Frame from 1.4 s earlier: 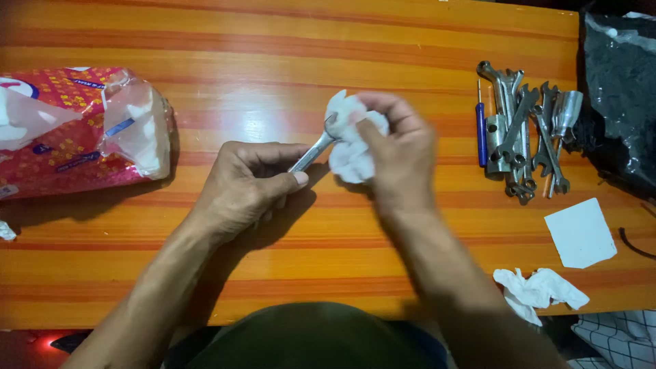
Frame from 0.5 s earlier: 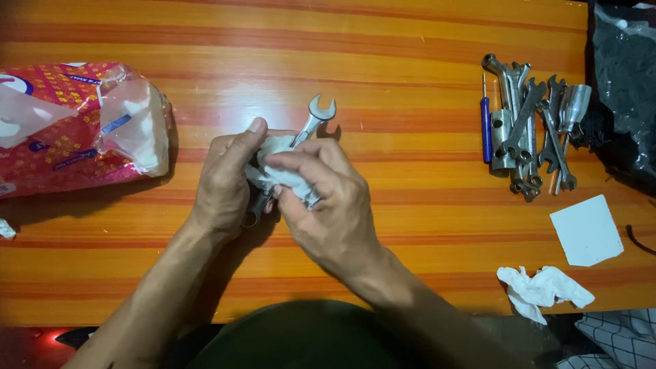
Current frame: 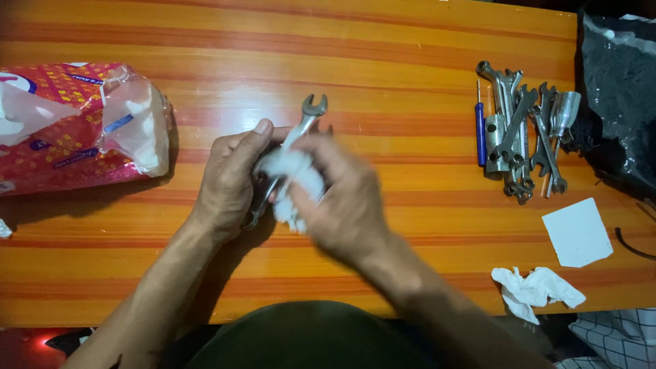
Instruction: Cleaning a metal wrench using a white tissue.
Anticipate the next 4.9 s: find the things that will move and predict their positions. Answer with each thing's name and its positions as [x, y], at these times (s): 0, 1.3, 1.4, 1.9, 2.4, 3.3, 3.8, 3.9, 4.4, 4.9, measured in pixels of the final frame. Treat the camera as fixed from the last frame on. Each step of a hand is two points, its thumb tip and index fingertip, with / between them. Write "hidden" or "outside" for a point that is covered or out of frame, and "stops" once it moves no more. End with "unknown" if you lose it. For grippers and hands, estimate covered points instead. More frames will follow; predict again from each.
silver combination wrench: [285, 158] [273, 170] [274, 169] [260, 164] [281, 153] [286, 146] [286, 148] [288, 147] [295, 157] [289, 157]
crumpled white tissue: [292, 184] [261, 189] [259, 196] [263, 168] [317, 118] [273, 190] [284, 170] [271, 192] [293, 156] [308, 144]
left hand: [264, 124]/[303, 139] [239, 115]/[313, 136] [238, 111]/[309, 133] [207, 95]/[295, 117] [228, 65]/[310, 126] [232, 80]/[325, 123] [238, 75]/[324, 117] [234, 81]/[330, 114] [253, 91]/[317, 123] [236, 94]/[316, 150]
right hand: [299, 173]/[298, 145] [260, 189]/[267, 168] [258, 205]/[265, 185] [272, 178]/[273, 140] [314, 114]/[319, 86] [273, 190]/[263, 163] [288, 174]/[290, 143] [278, 190]/[272, 167] [295, 158]/[295, 126] [304, 149]/[307, 121]

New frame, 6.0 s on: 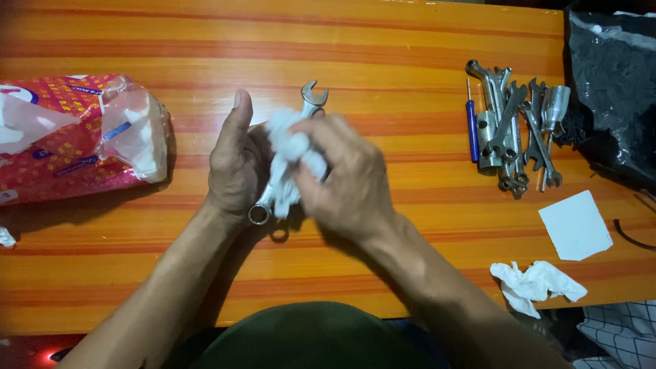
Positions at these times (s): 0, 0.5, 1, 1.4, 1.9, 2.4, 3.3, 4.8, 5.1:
crumpled white tissue: [293, 157] [280, 174] [282, 172] [305, 132] [280, 180] [278, 179] [282, 177] [310, 123] [271, 177]
left hand: [234, 97]/[314, 131] [230, 90]/[319, 115] [228, 92]/[318, 115] [237, 94]/[325, 133] [239, 95]/[328, 119] [238, 95]/[325, 114] [235, 84]/[324, 114] [257, 101]/[332, 144] [251, 84]/[325, 114]
right hand: [294, 168]/[289, 142] [281, 173]/[280, 152] [284, 169]/[287, 151] [303, 133]/[314, 102] [281, 183]/[284, 155] [280, 178]/[283, 152] [289, 178]/[284, 148] [319, 131]/[309, 101] [297, 173]/[274, 150]

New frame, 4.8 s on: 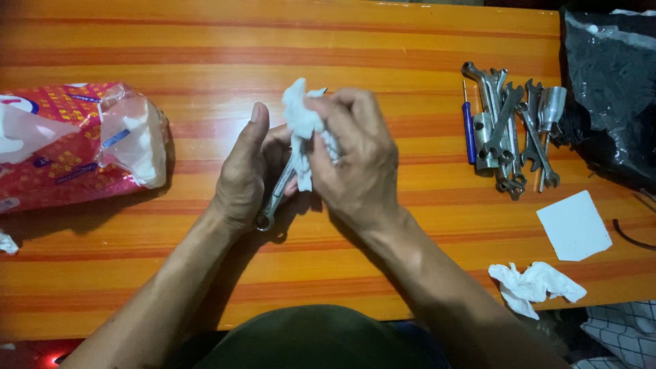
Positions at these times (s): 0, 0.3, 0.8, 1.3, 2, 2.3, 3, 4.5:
crumpled white tissue: [306, 127] [269, 180] [283, 160] [298, 140] [298, 141] [295, 150] [284, 180] [313, 135]
left hand: [253, 106]/[329, 147] [247, 90]/[321, 117] [240, 103]/[327, 116] [234, 121]/[301, 153] [233, 97]/[312, 137] [238, 99]/[328, 111] [240, 94]/[321, 110] [240, 101]/[328, 132]
right hand: [315, 134]/[305, 105] [294, 176]/[271, 154] [296, 164]/[280, 139] [306, 144]/[300, 118] [305, 149]/[296, 123] [303, 162]/[292, 133] [290, 170]/[286, 148] [307, 137]/[311, 111]

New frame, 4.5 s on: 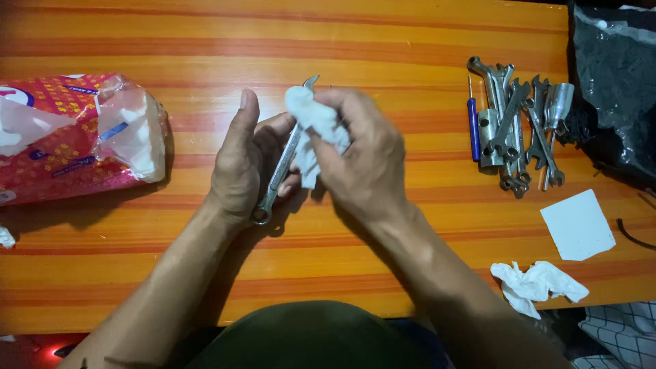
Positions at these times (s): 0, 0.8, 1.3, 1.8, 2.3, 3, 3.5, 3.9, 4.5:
silver combination wrench: [288, 154] [287, 152] [291, 156] [295, 160] [296, 134] [303, 150] [289, 125] [304, 134] [310, 152]
crumpled white tissue: [315, 129] [290, 174] [331, 105] [317, 122] [363, 95] [360, 122] [330, 143] [335, 170] [341, 174]
left hand: [240, 93]/[329, 127] [238, 86]/[324, 108] [297, 126]/[324, 116] [309, 134]/[298, 179] [299, 122]/[319, 118] [306, 128]/[328, 137] [285, 113]/[282, 108] [290, 125]/[283, 103] [290, 131]/[280, 86]
right hand: [308, 131]/[313, 105] [292, 158]/[297, 146] [328, 99]/[331, 82] [328, 96]/[318, 81] [367, 65]/[364, 53] [355, 98]/[376, 64] [301, 160]/[315, 108] [335, 140]/[307, 157] [334, 147]/[326, 174]

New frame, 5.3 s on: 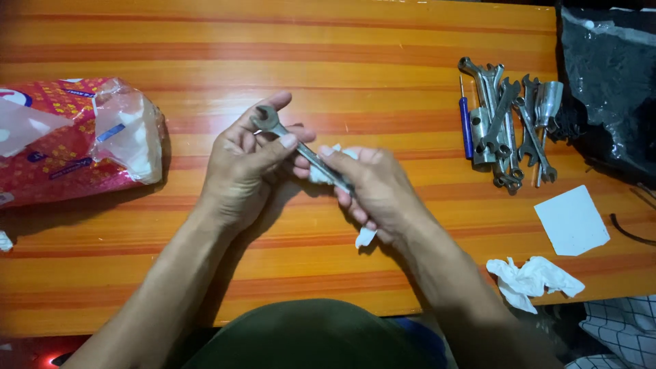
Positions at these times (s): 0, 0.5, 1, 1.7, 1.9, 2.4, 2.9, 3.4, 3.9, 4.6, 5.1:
silver combination wrench: [311, 156] [284, 155] [277, 182] [266, 179] [270, 181] [271, 171] [272, 176] [254, 158] [251, 151] [302, 162] [281, 175]
crumpled white tissue: [332, 172] [310, 189] [308, 141] [293, 125] [323, 96] [294, 147] [352, 88] [266, 199] [270, 181] [296, 97] [295, 112]
left hand: [290, 136]/[285, 97] [266, 110]/[277, 100] [281, 117]/[306, 157] [250, 97]/[289, 139] [272, 119]/[286, 159] [271, 111]/[293, 102] [278, 133]/[305, 115] [248, 110]/[276, 104] [224, 108]/[237, 124] [282, 119]/[317, 110] [287, 152]/[305, 154]
right hand: [325, 148]/[329, 178] [319, 187]/[297, 190] [297, 109]/[302, 117] [290, 141]/[288, 112] [314, 97]/[322, 79] [290, 158]/[297, 130] [335, 91]/[339, 80] [257, 205]/[256, 185] [267, 182]/[266, 162] [286, 98]/[295, 77] [316, 134]/[293, 117]

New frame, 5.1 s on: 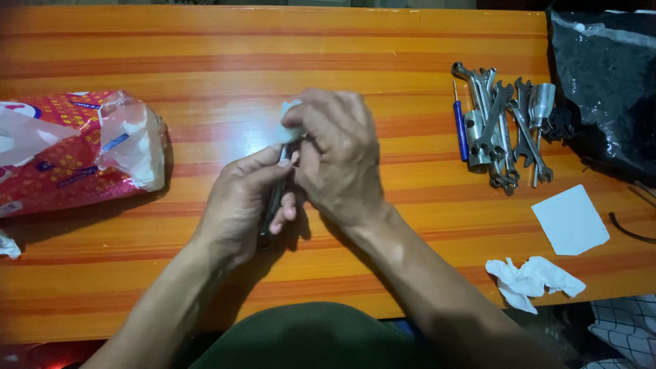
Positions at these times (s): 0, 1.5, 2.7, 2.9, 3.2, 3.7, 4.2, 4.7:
silver combination wrench: [280, 182] [265, 180] [262, 174] [262, 168] [266, 169] [271, 175] stops
crumpled white tissue: [292, 121] [300, 133] [286, 142] [241, 207] [245, 183] [250, 202] [263, 182] [293, 125]
left hand: [286, 160]/[304, 161] [221, 109]/[296, 153] [192, 98]/[296, 151] [180, 97]/[297, 133] [182, 104]/[293, 131] [193, 102]/[308, 136] [211, 105]/[301, 149] [198, 105]/[303, 146]
right hand: [314, 141]/[291, 125] [317, 148]/[301, 115] [288, 144]/[296, 130] [248, 212]/[246, 194] [253, 192]/[246, 176] [258, 196]/[251, 177] [269, 180]/[261, 159] [295, 128]/[297, 117]

